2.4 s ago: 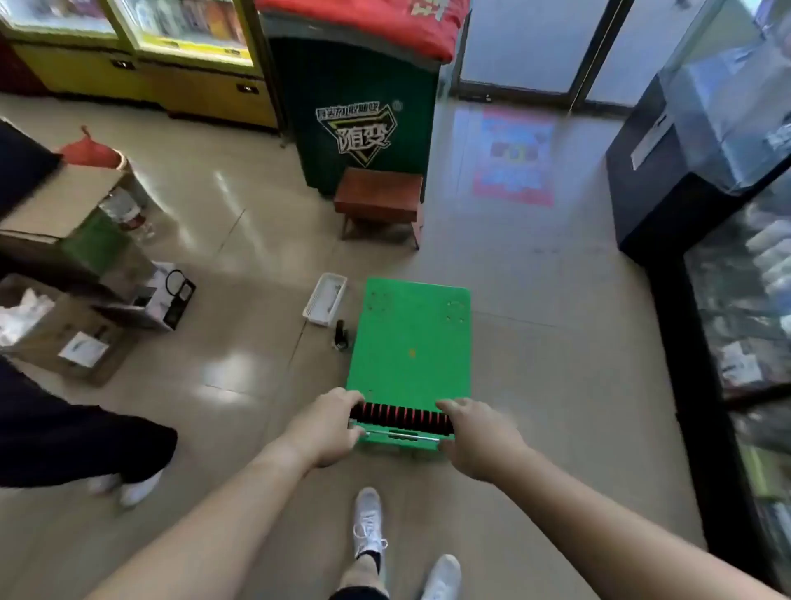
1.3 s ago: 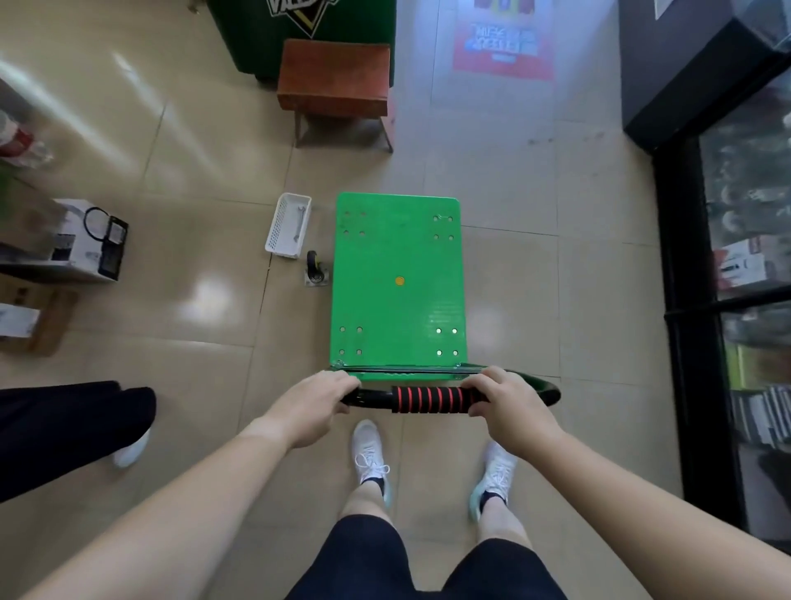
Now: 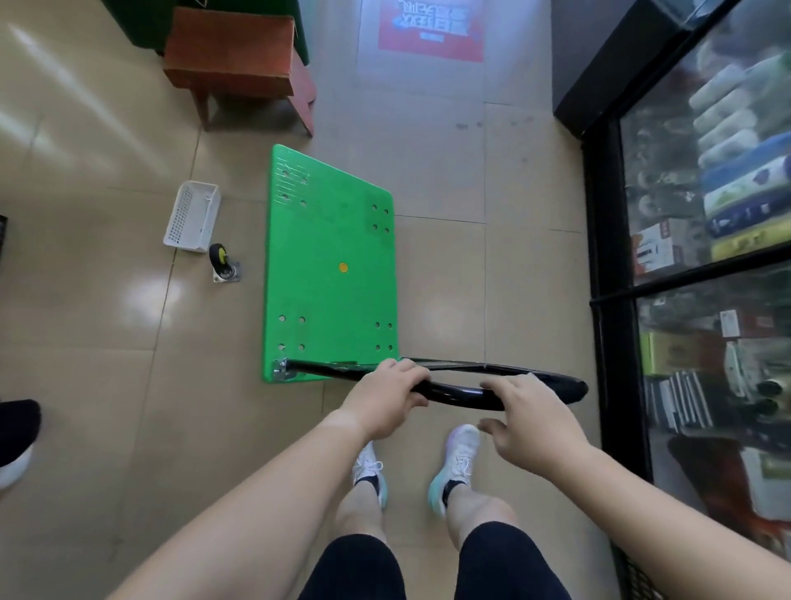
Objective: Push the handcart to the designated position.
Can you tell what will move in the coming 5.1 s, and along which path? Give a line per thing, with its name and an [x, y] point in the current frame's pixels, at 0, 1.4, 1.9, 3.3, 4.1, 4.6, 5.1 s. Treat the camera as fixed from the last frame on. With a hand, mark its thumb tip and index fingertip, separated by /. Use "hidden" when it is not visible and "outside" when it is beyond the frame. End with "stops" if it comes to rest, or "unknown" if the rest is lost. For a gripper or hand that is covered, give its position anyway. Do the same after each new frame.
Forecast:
green platform handcart: [340, 268] [386, 268] [390, 267] [388, 267] [301, 265] [260, 267] [255, 271]
left hand: [426, 396]/[427, 381] [513, 375]/[499, 355] [513, 368]/[504, 362] [425, 318]/[413, 297] [312, 317]/[294, 295] [255, 325]/[237, 302] [249, 333]/[233, 306]
right hand: [479, 417]/[481, 385] [601, 379]/[596, 371] [608, 379]/[603, 376] [532, 374]/[517, 361] [429, 372]/[419, 356] [378, 373]/[369, 358] [368, 385]/[361, 368]

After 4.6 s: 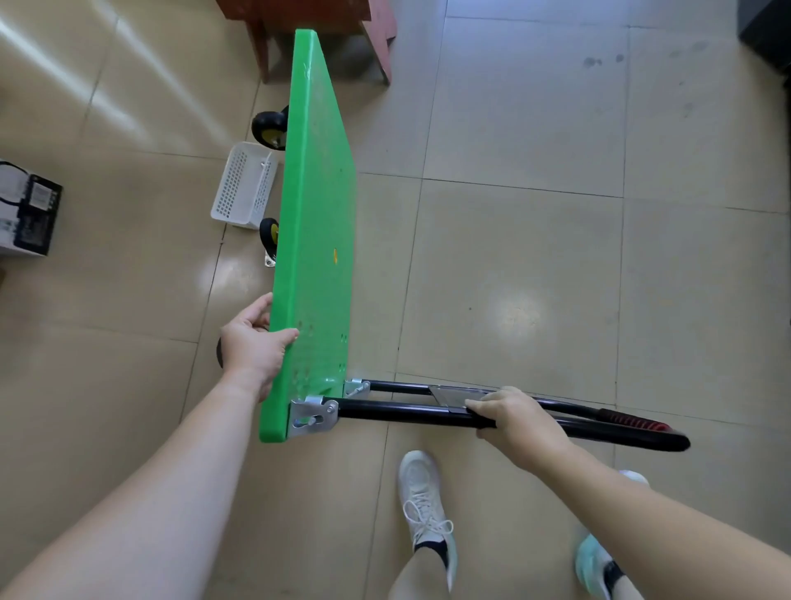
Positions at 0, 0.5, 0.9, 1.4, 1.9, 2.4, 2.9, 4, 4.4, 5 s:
green platform handcart: [314, 247] [307, 253] [308, 219] stops
left hand: [297, 336]/[272, 298] [287, 348]/[267, 304] [390, 342]/[372, 316] unknown
right hand: [482, 426]/[467, 398] [466, 445]/[453, 412] [486, 367]/[493, 331] unknown

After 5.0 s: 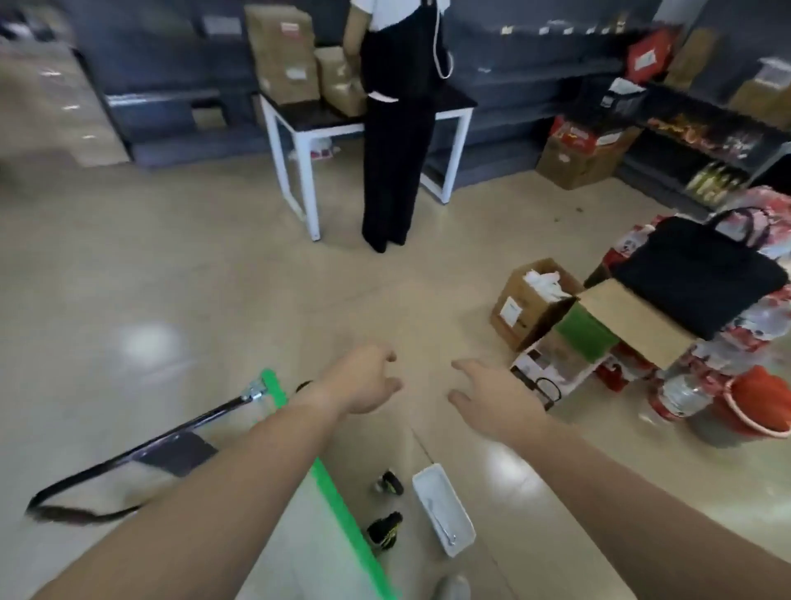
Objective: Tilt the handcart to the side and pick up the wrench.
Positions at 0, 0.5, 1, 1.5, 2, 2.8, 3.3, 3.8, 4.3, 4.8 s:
green platform handcart: [324, 480] [324, 480] [324, 480] [360, 520] [408, 559] [369, 515] [370, 523] [421, 554] [424, 560] [419, 554]
silver wrench: [442, 525] [442, 525] [442, 525] [442, 525] [442, 525] [436, 524] [432, 524] [435, 501] [439, 495] [418, 506]
left hand: [400, 379]/[390, 356] [329, 484]/[319, 468] [326, 511]/[307, 499] [352, 516]/[330, 494] [390, 530]/[365, 507] [382, 508]/[366, 490] [378, 509]/[364, 491] [383, 513]/[365, 497] [385, 522]/[365, 503] [384, 522]/[365, 504]
right hand: [450, 388]/[455, 359] [383, 458]/[381, 438] [338, 485]/[336, 474] [320, 497]/[332, 501] [361, 511]/[364, 520] [434, 518]/[443, 532] [437, 532]/[440, 532] [446, 506]/[441, 503] [441, 489]/[442, 483] [414, 487]/[412, 491]

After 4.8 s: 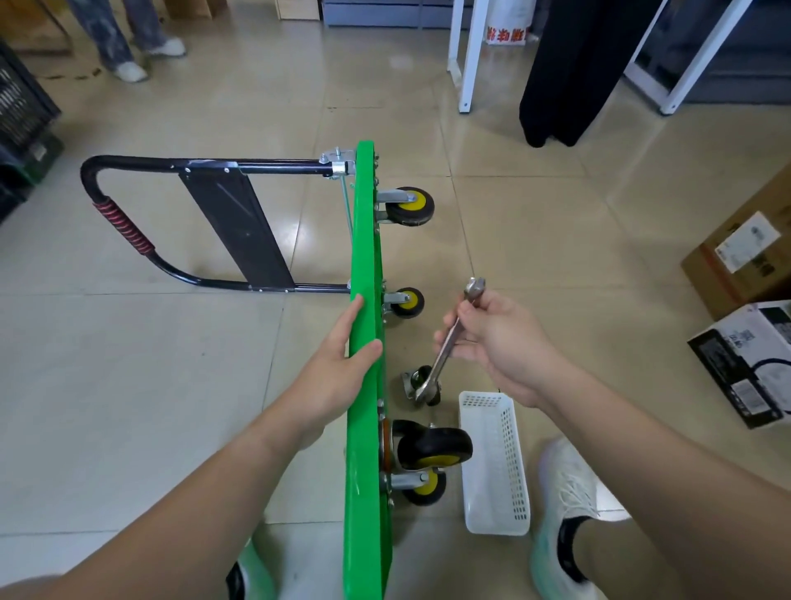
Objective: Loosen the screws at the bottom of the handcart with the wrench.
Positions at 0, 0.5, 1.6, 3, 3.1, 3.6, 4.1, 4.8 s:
silver wrench: [449, 341] [403, 339] [385, 346] [389, 333] [388, 334] [387, 335] [399, 420] [407, 330]
left hand: [371, 337]/[356, 291] [364, 333]/[362, 290] [362, 336]/[359, 294] [367, 331]/[362, 287] [368, 339]/[364, 293] stops
right hand: [457, 307]/[449, 308] [404, 305]/[395, 306] [384, 313]/[370, 312] [379, 295]/[374, 302] [378, 294]/[372, 302] [381, 300]/[371, 306] [390, 422]/[361, 421] [406, 301]/[397, 295]

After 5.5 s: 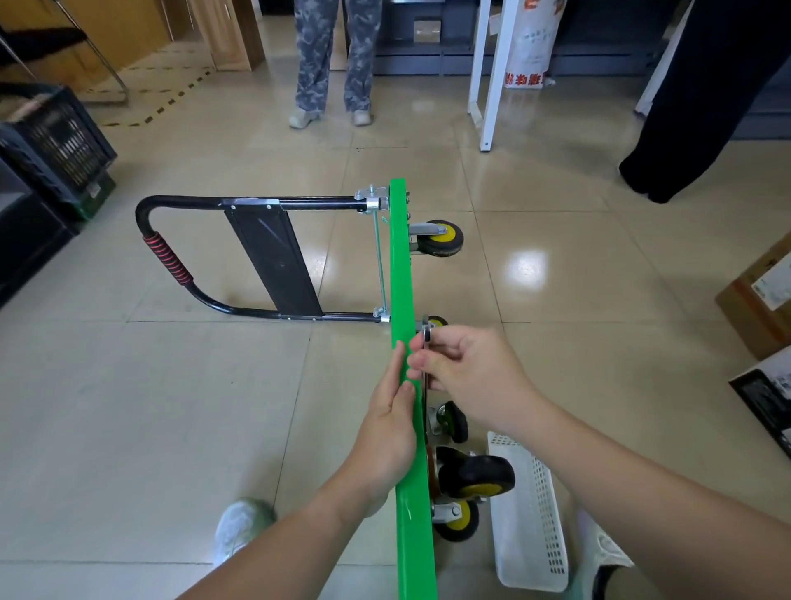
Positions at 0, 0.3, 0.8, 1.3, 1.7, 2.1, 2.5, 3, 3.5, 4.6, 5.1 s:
silver wrench: [426, 377] [449, 453] [462, 356] [433, 360] [428, 368] [425, 376] [436, 369] [468, 395] [445, 361] [427, 372] [436, 368]
left hand: [409, 371]/[423, 334] [404, 378]/[405, 335] stops
right hand: [412, 354]/[402, 352] [444, 452]/[419, 435] [465, 322]/[460, 319] [427, 323]/[420, 327] [420, 332]/[412, 340] [417, 344]/[411, 358] [431, 343]/[423, 340] [464, 388]/[466, 370] [445, 322]/[441, 332] [420, 344]/[412, 351] [432, 347]/[424, 348]

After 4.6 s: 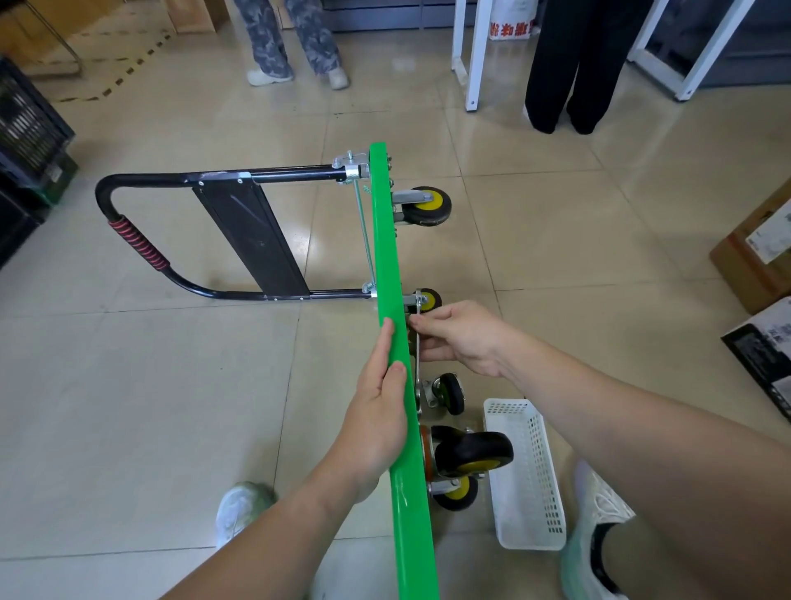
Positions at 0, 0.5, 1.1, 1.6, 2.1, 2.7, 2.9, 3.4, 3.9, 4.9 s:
silver wrench: [418, 351] [426, 347] [472, 359] [432, 338] [415, 351] [422, 346] [436, 344] [455, 321] [420, 336] [477, 368]
right hand: [408, 322]/[401, 330] [421, 325]/[413, 326] [470, 349]/[468, 330] [426, 306]/[422, 315] [403, 323]/[396, 330] [416, 321]/[408, 325] [432, 335]/[426, 323] [453, 303]/[446, 297] [413, 320]/[403, 321] [478, 376]/[471, 345]

